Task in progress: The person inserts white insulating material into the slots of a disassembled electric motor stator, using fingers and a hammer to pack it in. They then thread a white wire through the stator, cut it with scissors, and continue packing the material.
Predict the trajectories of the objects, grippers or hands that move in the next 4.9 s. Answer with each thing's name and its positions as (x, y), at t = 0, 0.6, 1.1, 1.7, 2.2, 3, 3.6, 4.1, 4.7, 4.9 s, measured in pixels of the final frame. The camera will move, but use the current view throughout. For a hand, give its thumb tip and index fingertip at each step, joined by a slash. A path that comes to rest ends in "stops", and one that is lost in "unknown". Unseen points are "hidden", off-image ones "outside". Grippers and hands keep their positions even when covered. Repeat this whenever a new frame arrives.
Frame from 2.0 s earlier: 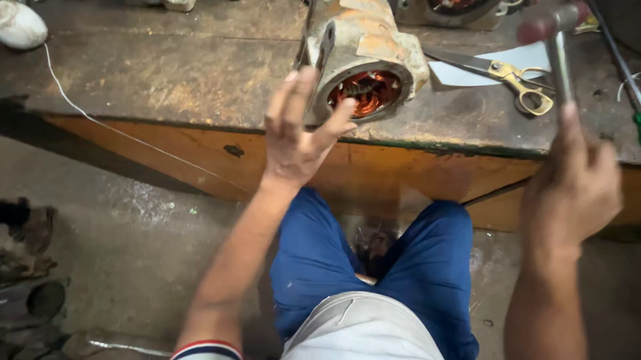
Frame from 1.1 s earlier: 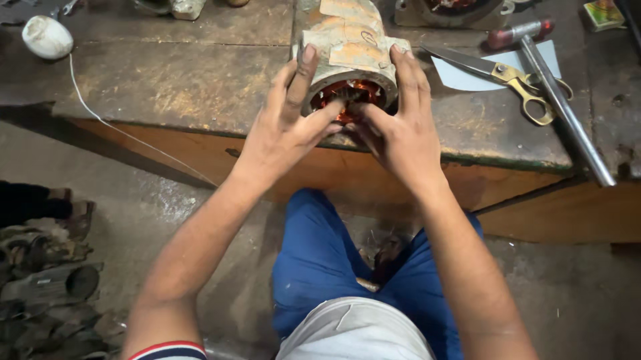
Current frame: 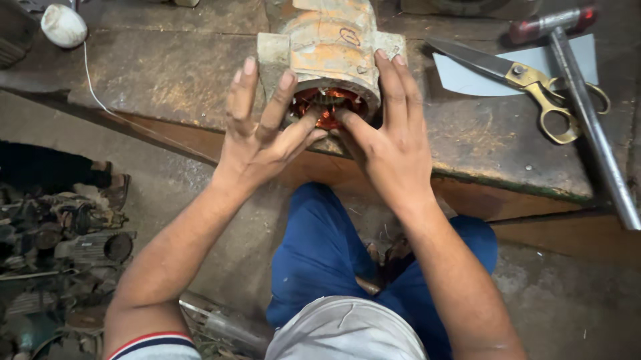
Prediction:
grey motor stator housing with copper windings: (329, 58) (316, 72) (323, 70) (318, 81) (325, 83) (328, 89) (323, 86) (321, 90) (318, 94) (318, 94)
white binding string: (130, 122) (130, 122) (130, 122) (130, 122) (130, 122) (130, 122) (130, 122) (130, 122) (144, 133) (133, 130)
left hand: (317, 129)/(310, 115) (316, 126)/(308, 127) (309, 112)/(307, 110) (320, 129)/(308, 123) (306, 112)/(302, 113) (298, 110)/(299, 106) (293, 116)/(291, 117) (298, 122)/(300, 120) (210, 144)/(209, 146) (207, 151)/(197, 153)
right hand: (343, 132)/(342, 113) (342, 133)/(343, 117) (353, 123)/(349, 107) (357, 126)/(342, 112) (353, 120)/(348, 112) (336, 129)/(342, 114) (336, 128)/(346, 118) (342, 132)/(346, 119) (363, 252)/(367, 237) (357, 251)/(358, 234)

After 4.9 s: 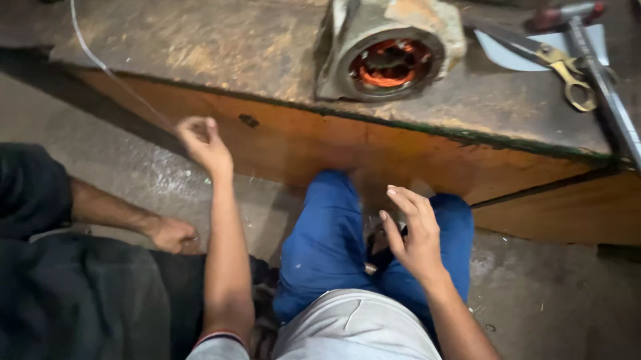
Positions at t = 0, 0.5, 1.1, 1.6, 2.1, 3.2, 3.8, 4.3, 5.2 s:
white binding string: (118, 82) (114, 94) (238, 159) (250, 196) (259, 181) (237, 137) (215, 185) (210, 161) (221, 172)
left hand: (202, 119)/(189, 121) (172, 109)/(168, 114) (326, 177)/(322, 173) (390, 226)/(382, 205) (343, 203)/(338, 203) (383, 118)/(374, 90) (346, 128)/(337, 125) (374, 112)/(367, 91) (365, 125)/(370, 94)
right hand: (383, 213)/(392, 192) (390, 245)/(397, 223) (367, 212)/(358, 202) (404, 240)/(406, 233) (466, 281)/(470, 286) (418, 85)/(422, 79) (390, 87)/(392, 77) (393, 80)/(391, 70) (387, 95)/(394, 84)

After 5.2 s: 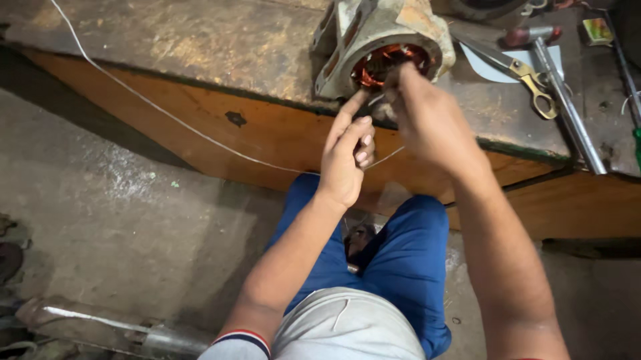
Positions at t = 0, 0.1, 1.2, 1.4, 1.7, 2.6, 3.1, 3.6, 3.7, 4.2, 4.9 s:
white binding string: (260, 163) (259, 162) (266, 156) (268, 159) (271, 162) (257, 166) (260, 154) (260, 163) (257, 159) (256, 150) (261, 147)
left hand: (363, 123)/(365, 93) (364, 124)/(363, 97) (391, 116)/(395, 79) (391, 116)/(398, 75) (396, 116)/(387, 79) (368, 101)/(365, 89) (372, 125)/(375, 128) (380, 123)/(384, 112) (373, 120)/(374, 109) (364, 118)/(362, 98) (371, 111)/(366, 106)
right hand: (389, 94)/(395, 84) (389, 88)/(395, 79) (447, 89)/(451, 89) (457, 89)/(458, 91) (439, 92)/(445, 89) (391, 84)/(387, 75) (384, 152)/(386, 139) (390, 166)/(378, 154) (401, 141)/(393, 129) (399, 89)/(386, 81) (395, 114)/(405, 102)

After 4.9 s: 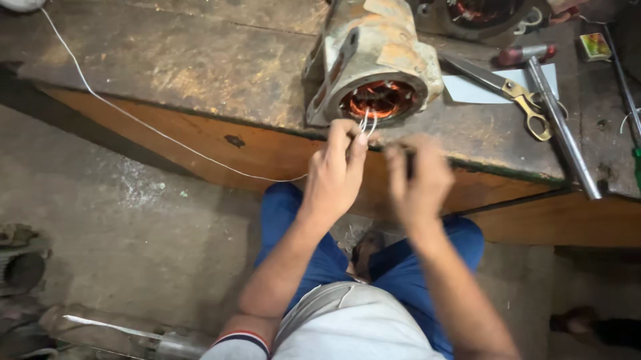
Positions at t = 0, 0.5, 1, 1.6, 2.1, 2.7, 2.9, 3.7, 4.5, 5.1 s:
large brass-handled scissors: (513, 90) (513, 90) (513, 90) (513, 90) (513, 90) (513, 90) (513, 90) (513, 90) (518, 106) (455, 212)
white binding string: (255, 177) (257, 158) (256, 164) (252, 179) (240, 182) (240, 172) (235, 175) (248, 172) (233, 165) (235, 183)
left hand: (363, 138)/(359, 132) (371, 134)/(367, 130) (382, 148)/(380, 139) (361, 160)/(354, 146) (363, 148)/(358, 127) (361, 142)/(357, 130) (350, 132)/(335, 135) (352, 143)/(372, 127) (343, 145)/(341, 133) (351, 143)/(347, 138)
right hand: (387, 140)/(397, 128) (363, 174)/(358, 174) (363, 187)/(363, 175) (369, 156)/(372, 140) (384, 150)/(373, 137) (400, 146)/(394, 135) (431, 116)/(428, 115) (396, 164)/(397, 154) (533, 140)/(551, 134) (445, 245)/(433, 244)

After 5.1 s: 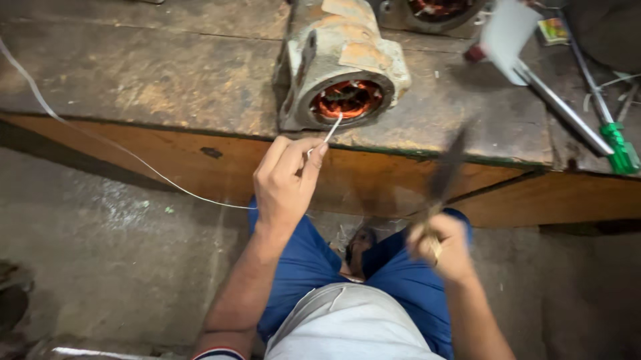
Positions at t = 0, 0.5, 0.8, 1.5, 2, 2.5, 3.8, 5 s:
grey motor stator housing with copper windings: (343, 64) (343, 64) (343, 64) (343, 64) (343, 64) (343, 61) (288, 71) (292, 79)
red-tipped hammer with steel handle: (551, 98) (551, 98) (551, 98) (551, 98) (551, 98) (551, 98) (521, 78) (526, 102)
large brass-handled scissors: (436, 205) (347, 187) (341, 186) (340, 183) (360, 211) (498, 135) (483, 115) (483, 115)
white binding string: (205, 199) (213, 189) (216, 175) (209, 191) (215, 174) (200, 190) (164, 159) (161, 177)
left hand: (322, 147)/(317, 142) (323, 139)/(317, 143) (314, 129)/(308, 134) (310, 126)/(304, 136) (319, 125)/(285, 111) (320, 106)/(288, 69) (294, 117)/(300, 75) (302, 129)/(298, 131)
right hand: (427, 240)/(418, 238) (361, 214)/(355, 222) (341, 210)/(347, 219) (344, 207)/(347, 217) (348, 242)/(356, 246) (507, 168)/(521, 166) (520, 97)/(514, 86) (330, 121)/(325, 118)

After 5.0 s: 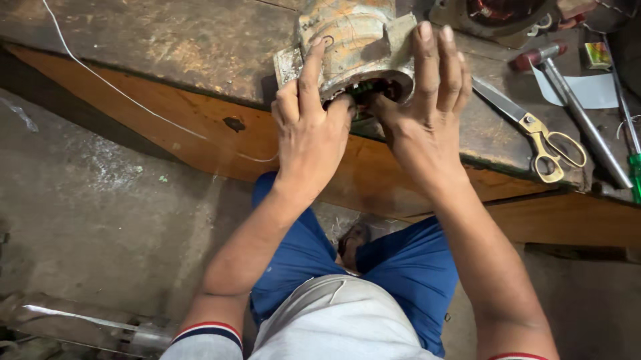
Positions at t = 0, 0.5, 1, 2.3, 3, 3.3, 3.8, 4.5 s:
white binding string: (195, 134) (203, 134) (210, 141) (216, 142) (262, 159) (270, 148) (239, 154) (262, 144)
left hand: (348, 110)/(343, 111) (347, 106)/(344, 104) (340, 112)/(343, 106) (345, 114)/(344, 96) (307, 259)/(336, 246) (361, 291)/(384, 278) (332, 141)/(324, 124) (320, 156)/(317, 147)
right hand: (379, 107)/(375, 102) (384, 93)/(384, 75) (370, 105)/(408, 56) (374, 98)/(378, 88) (390, 227)/(387, 209) (356, 269)/(339, 250) (364, 133)/(362, 125) (389, 138)/(387, 140)

